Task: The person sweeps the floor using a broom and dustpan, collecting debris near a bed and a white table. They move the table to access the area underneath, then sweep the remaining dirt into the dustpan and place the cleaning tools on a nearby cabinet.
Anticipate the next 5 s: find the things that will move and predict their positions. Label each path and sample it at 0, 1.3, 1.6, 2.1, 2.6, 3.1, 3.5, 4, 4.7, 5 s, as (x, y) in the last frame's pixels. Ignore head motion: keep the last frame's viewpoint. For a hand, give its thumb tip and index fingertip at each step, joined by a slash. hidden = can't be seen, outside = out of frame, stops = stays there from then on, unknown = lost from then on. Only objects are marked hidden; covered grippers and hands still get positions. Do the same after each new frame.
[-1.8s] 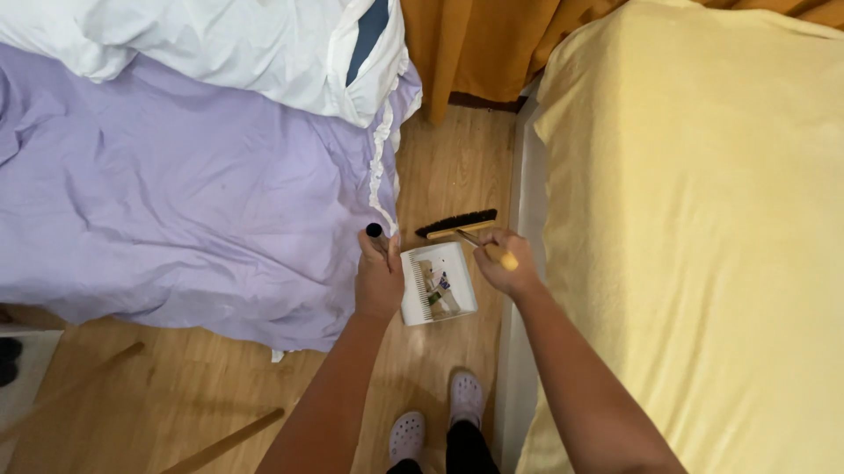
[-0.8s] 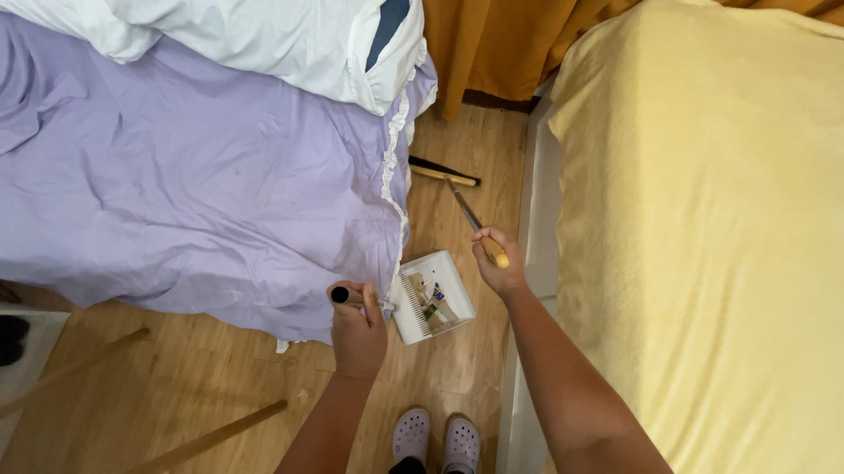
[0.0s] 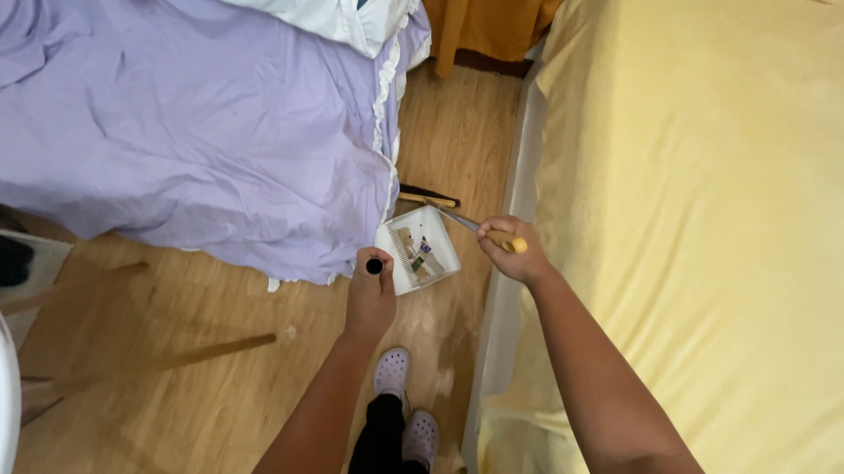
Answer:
broom with yellow grip and black bristles: (458, 217) (441, 314) (390, 354) (325, 385) (404, 409) (408, 451) (409, 468) (392, 449) (322, 461) outside
white long-handled dustpan: (415, 252) (348, 407) (303, 437) (265, 466) outside outside outside outside outside outside
left hand: (388, 262)/(384, 260) (280, 398)/(277, 394) (236, 428)/(232, 424) (197, 449)/(192, 444) (204, 466)/(195, 462) outside outside outside/(246, 464) outside outside
right hand: (480, 239)/(483, 235) (455, 330)/(461, 328) (401, 360)/(410, 355) (343, 381)/(349, 380) (435, 402)/(438, 400) (421, 438)/(434, 432) (465, 460)/(464, 461) (396, 456)/(407, 448) (329, 470)/(337, 461) outside

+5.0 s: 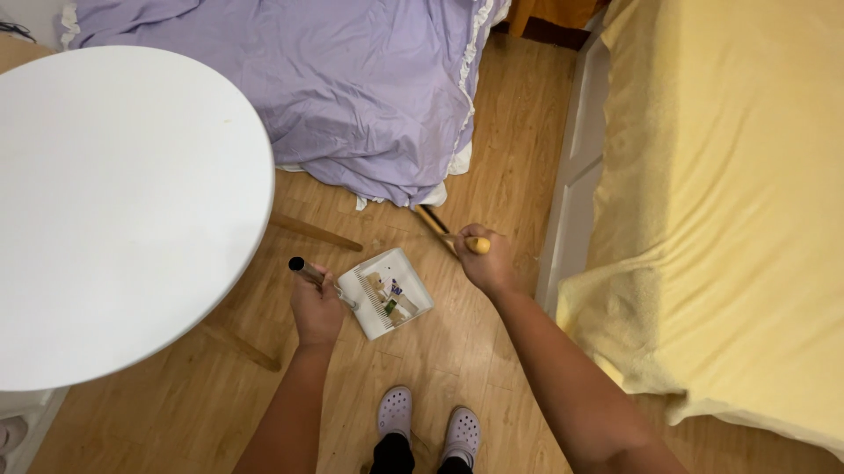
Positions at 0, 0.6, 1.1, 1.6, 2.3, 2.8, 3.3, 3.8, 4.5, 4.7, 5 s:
broom with yellow grip and black bristles: (448, 237) (442, 225) (476, 249) (522, 264) (425, 258) (404, 289) (425, 279) (392, 273) (382, 280) stops
white long-handled dustpan: (382, 292) (374, 285) (385, 292) (411, 305) (356, 318) (337, 315) (330, 316) (325, 321) (335, 314) (334, 313) (327, 316)
left hand: (328, 276)/(324, 270) (318, 279)/(314, 276) (332, 283)/(326, 278) (350, 305)/(343, 302) (296, 321)/(291, 322) (298, 298)/(284, 291) (285, 301)/(274, 297) (277, 302)/(265, 296) (300, 293)/(288, 285) (296, 293)/(288, 289) (284, 295)/(276, 291)
right hand: (457, 238)/(461, 239) (448, 247)/(450, 242) (507, 249)/(507, 246) (530, 267)/(536, 268) (437, 287)/(440, 280) (445, 294)/(444, 288) (438, 281)/(441, 280) (416, 283)/(418, 280) (414, 281)/(418, 278) (404, 281)/(408, 277) (400, 306)/(401, 298)

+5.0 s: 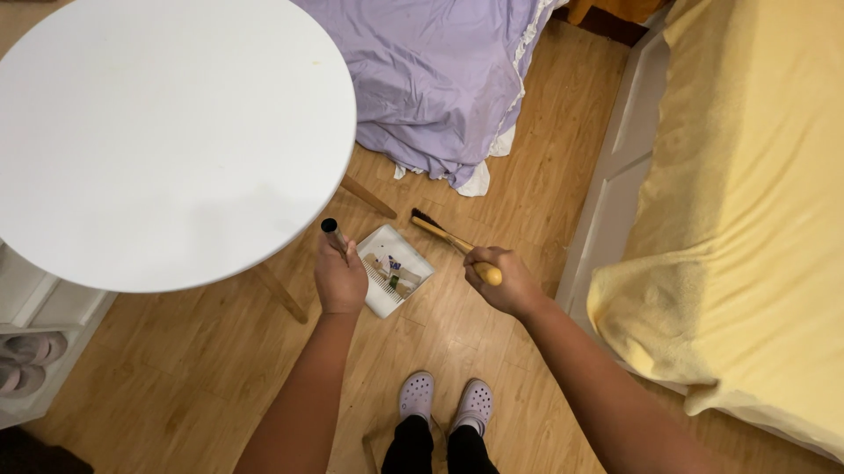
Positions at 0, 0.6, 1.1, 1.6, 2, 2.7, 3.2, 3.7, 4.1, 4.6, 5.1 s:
broom with yellow grip and black bristles: (456, 242) (448, 263) (482, 243) (474, 265) (479, 250) (547, 259) (549, 264) (506, 267) (586, 262) (523, 284) (599, 249)
white long-handled dustpan: (389, 271) (386, 278) (396, 270) (404, 270) (410, 270) (411, 277) (441, 275) (448, 276) (458, 277) (466, 281) (467, 282)
left hand: (352, 244)/(344, 238) (348, 248)/(343, 245) (364, 241)/(353, 231) (386, 237)/(376, 228) (393, 244)/(381, 232) (387, 254)/(382, 257) (423, 254)/(416, 259) (430, 259)/(431, 247) (436, 263)/(433, 255) (443, 262)/(436, 255) (445, 266)/(440, 259)
right hand: (466, 273)/(467, 265) (465, 275)/(466, 273) (507, 248)/(511, 246) (504, 280)/(502, 273) (486, 276)/(489, 272) (570, 272)/(572, 270) (548, 272)/(555, 273) (530, 267)/(531, 268) (576, 280)/(581, 278) (538, 295)/(542, 294) (613, 259)/(616, 256)

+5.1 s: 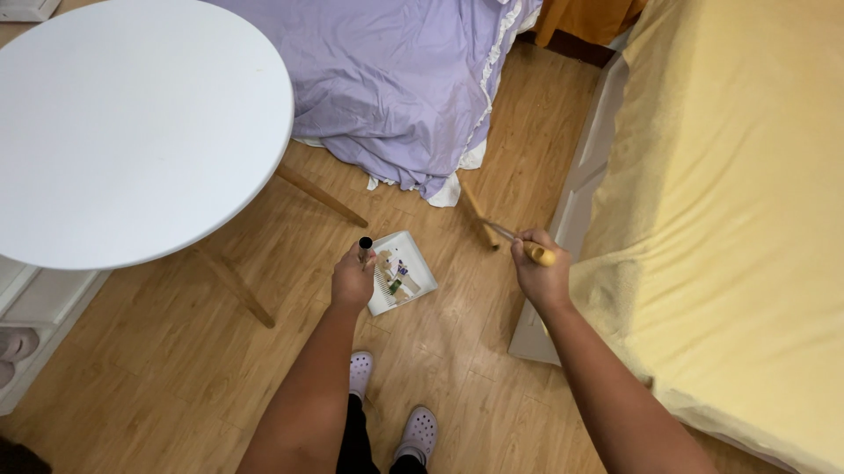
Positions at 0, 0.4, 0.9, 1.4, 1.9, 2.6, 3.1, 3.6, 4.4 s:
broom with yellow grip and black bristles: (501, 232) (465, 252) (458, 226) (437, 211) (408, 213) (469, 252) (482, 275) (482, 257) (430, 259)
white long-handled dustpan: (396, 274) (395, 271) (380, 267) (352, 252) (349, 248) (369, 262) (398, 273) (395, 277) (373, 267)
left hand: (374, 259)/(369, 252) (371, 259)/(367, 253) (362, 260)/(360, 255) (340, 256)/(340, 246) (332, 229)/(328, 227) (348, 243)/(345, 238) (380, 250)/(378, 245) (373, 251)/(372, 246) (341, 241)/(338, 238)
right hand: (513, 241)/(517, 238) (477, 260)/(481, 261) (492, 218)/(493, 222) (428, 221)/(434, 221) (399, 241)/(404, 236) (499, 258)/(501, 259) (491, 269)/(494, 270) (516, 255)/(516, 259) (461, 257)/(463, 257)

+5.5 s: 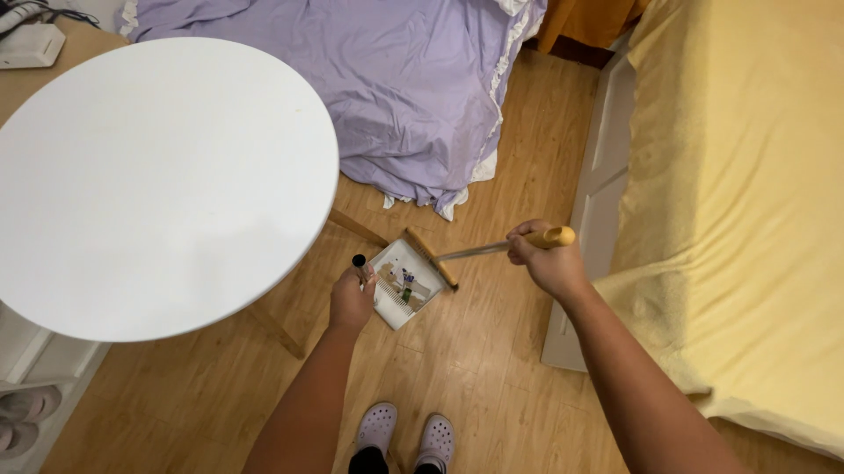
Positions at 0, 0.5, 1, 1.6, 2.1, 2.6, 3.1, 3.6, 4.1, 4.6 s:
broom with yellow grip and black bristles: (475, 250) (447, 272) (477, 290) (431, 316) (376, 305) (366, 303) (304, 346) (223, 452) outside outside
white long-handled dustpan: (402, 282) (398, 287) (395, 304) (371, 332) (360, 337) (359, 330) (324, 353) (269, 429) outside outside
left hand: (375, 276)/(369, 273) (380, 282)/(372, 275) (363, 291)/(361, 292) (331, 313)/(328, 314) (333, 314)/(330, 311) (337, 310)/(333, 306) (303, 333)/(301, 332) (243, 394)/(242, 392) (148, 414)/(150, 414) (51, 446)/(52, 439)
right hand: (510, 236)/(512, 240) (472, 269)/(475, 270) (511, 263)/(514, 271) (449, 290)/(460, 292) (389, 288)/(402, 288) (379, 282)/(394, 282) (324, 322)/(342, 319) (237, 407)/(257, 402) (102, 469)/(136, 467) outside

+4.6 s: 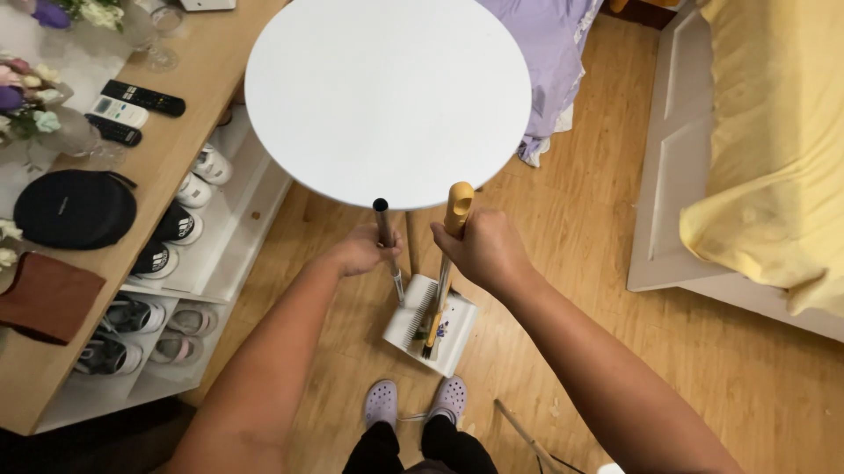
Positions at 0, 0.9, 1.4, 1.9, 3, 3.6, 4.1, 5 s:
broom with yellow grip and black bristles: (443, 279) (239, 247) (91, 199) (116, 175) (124, 183) (143, 207) (145, 200) (126, 183)
white long-handled dustpan: (427, 324) (302, 304) (237, 288) (222, 260) (219, 245) (211, 246) (238, 253) (240, 221)
left hand: (400, 252)/(397, 249) (250, 228)/(251, 221) (178, 215)/(159, 197) (151, 203)/(133, 200) (156, 201)/(136, 192) (143, 194)/(105, 189) (187, 206)/(140, 204) (254, 120)/(211, 65)
right hand: (433, 230)/(458, 243) (234, 206)/(274, 204) (105, 164)/(153, 161) (79, 159)/(116, 138) (99, 179)/(117, 164) (109, 181)/(101, 151) (133, 176)/(97, 118) (266, 125)/(269, 59)

